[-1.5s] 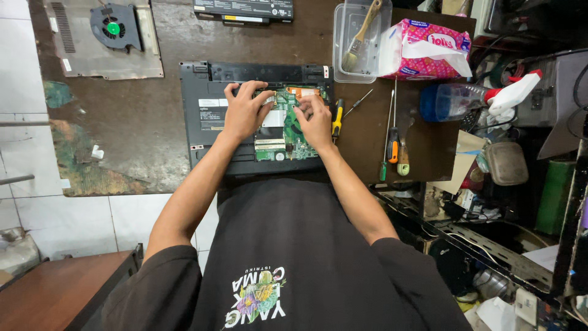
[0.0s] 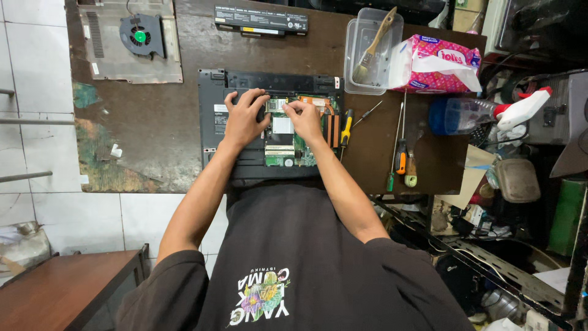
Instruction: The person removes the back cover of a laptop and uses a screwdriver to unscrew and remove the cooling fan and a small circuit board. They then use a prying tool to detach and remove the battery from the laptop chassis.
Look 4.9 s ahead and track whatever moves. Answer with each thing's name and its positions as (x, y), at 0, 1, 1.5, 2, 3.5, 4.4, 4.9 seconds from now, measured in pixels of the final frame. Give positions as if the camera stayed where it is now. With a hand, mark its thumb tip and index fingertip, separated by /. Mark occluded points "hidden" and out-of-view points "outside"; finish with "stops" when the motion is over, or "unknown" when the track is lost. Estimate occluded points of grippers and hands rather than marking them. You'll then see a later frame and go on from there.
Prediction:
small green wireless card: (277, 105) (305, 89) (345, 74) (288, 53) stops
left hand: (267, 115)/(268, 99) (267, 114)/(269, 98) (267, 115)/(268, 99) (268, 118)/(269, 100) (266, 113)/(271, 95) (213, 126)/(215, 112) (198, 140)/(199, 121)
right hand: (282, 106)/(284, 109) (314, 96)/(312, 97) (342, 89)/(341, 92) (295, 57)/(294, 58) (325, 128)/(330, 116) (326, 128)/(331, 116) (299, 133)/(297, 122)

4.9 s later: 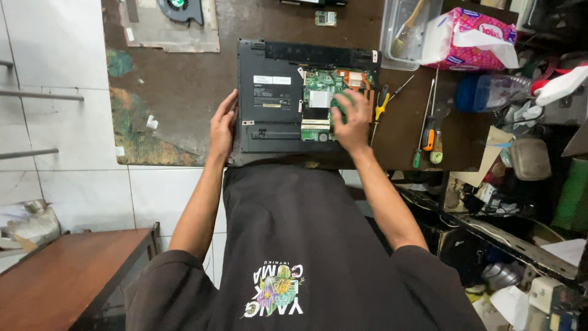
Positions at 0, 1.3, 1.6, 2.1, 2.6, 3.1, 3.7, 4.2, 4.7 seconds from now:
black rectangular drive bay cover: (273, 132) (268, 144) (265, 144) (297, 121) (335, 125) (294, 110) (274, 104) (186, 78) (194, 75)
left hand: (234, 113)/(236, 93) (235, 111)/(235, 95) (235, 110)/(239, 98) (241, 111)/(239, 98) (322, 135)/(323, 130) (273, 90)/(282, 97) (266, 100)/(263, 96) (178, 76)/(160, 60) (188, 76)/(158, 59)
right hand: (336, 107)/(335, 96) (236, 144)/(243, 135) (238, 145)/(244, 134) (297, 81)/(302, 91) (361, 82)/(346, 94) (320, 114)/(326, 86) (311, 111)/(314, 93) (298, 110)/(302, 95) (221, 119)/(211, 96)

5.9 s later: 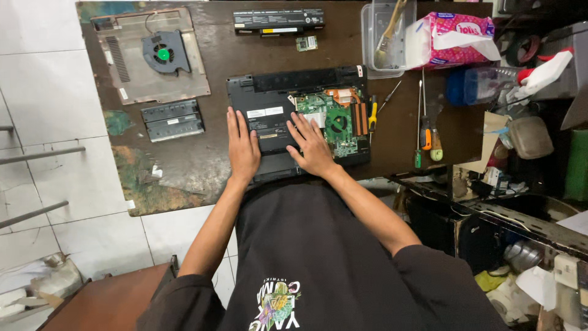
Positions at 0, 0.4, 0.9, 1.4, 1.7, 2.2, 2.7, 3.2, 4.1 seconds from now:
left hand: (253, 131)/(239, 111) (258, 129)/(243, 106) (262, 116)/(250, 94) (261, 116)/(248, 93) (260, 115)/(247, 92) (260, 117)/(248, 95) (252, 122)/(240, 97) stops
right hand: (286, 148)/(286, 122) (281, 134)/(282, 110) (265, 110)/(265, 93) (248, 91)/(266, 92) (246, 87)/(264, 90) (251, 98)/(256, 97) (250, 119)/(255, 110) (244, 101)/(260, 96) (246, 107)/(262, 97)

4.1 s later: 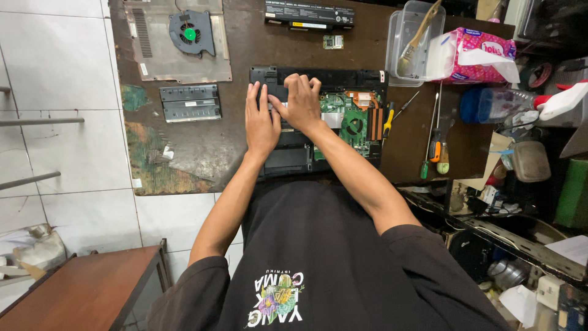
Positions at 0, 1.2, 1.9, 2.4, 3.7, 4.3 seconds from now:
left hand: (274, 109)/(265, 85) (272, 108)/(263, 84) (271, 110)/(263, 85) (271, 107)/(263, 83) (272, 109)/(264, 85) (280, 106)/(279, 83)
right hand: (268, 97)/(286, 88) (273, 88)/(288, 85) (277, 92)/(286, 88) (269, 89)/(288, 85) (280, 74)/(286, 81) (304, 110)/(310, 105)

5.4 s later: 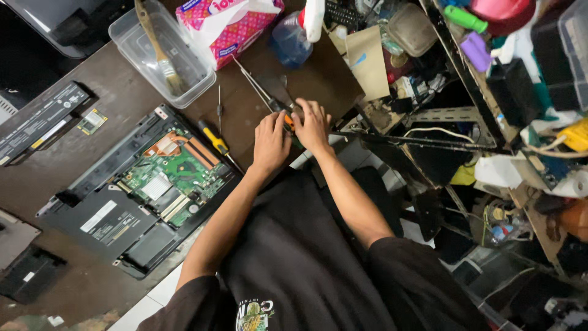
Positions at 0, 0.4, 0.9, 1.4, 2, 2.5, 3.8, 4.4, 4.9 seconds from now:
putty knife with wooden handle: (294, 104) (288, 103) (165, 177) (83, 169) (69, 153) (70, 152) (218, 136) (254, 118) (258, 120)
narrow black plastic cover strip: (95, 197) (95, 197) (95, 197) (95, 197) (95, 197) (100, 199) (215, 182) (218, 166) (141, 214)
left hand: (288, 136)/(284, 113) (288, 132)/(281, 110) (149, 189)/(141, 181) (75, 203)/(68, 198) (69, 198)/(65, 195) (73, 196)/(61, 194) (216, 191)/(208, 189) (227, 180)/(220, 177) (148, 227)/(149, 224)
right hand: (292, 116)/(296, 101) (295, 112)/(295, 101) (163, 184)/(145, 150) (76, 182)/(75, 175) (66, 173)/(70, 163) (69, 171)/(74, 164) (221, 160)/(222, 138) (243, 149)/(250, 124) (142, 221)/(138, 211)

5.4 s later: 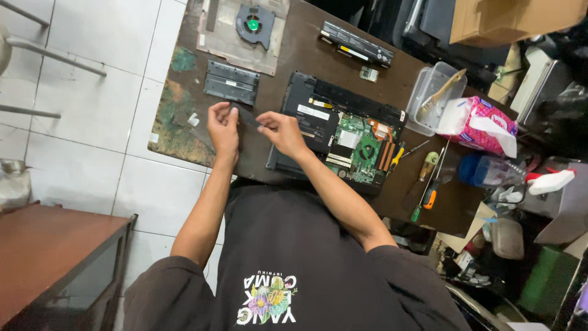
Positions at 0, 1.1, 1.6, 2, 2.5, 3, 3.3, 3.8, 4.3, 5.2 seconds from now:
narrow black plastic cover strip: (246, 116) (229, 108) stops
tiny circuit board with yellow cable: (320, 103) (320, 103) (319, 103) (328, 98) (346, 112) (333, 107) (333, 107) (333, 107) (333, 107) (325, 101)
left hand: (234, 111)/(226, 105) (299, 108)/(301, 89) (304, 105)/(309, 89) (306, 106)/(311, 89) (305, 106)/(311, 91) (306, 113)/(321, 103) (309, 119)/(315, 115) (315, 116)/(317, 110) (326, 129)/(324, 102) (295, 106)/(290, 83)
right hand: (259, 129)/(258, 119) (321, 105)/(324, 100) (318, 106)/(325, 103) (327, 102)/(333, 102) (363, 110)/(355, 104) (345, 119)/(347, 111) (348, 123)/(352, 115) (352, 135)/(358, 130) (351, 133)/(359, 125) (328, 117)/(332, 105)

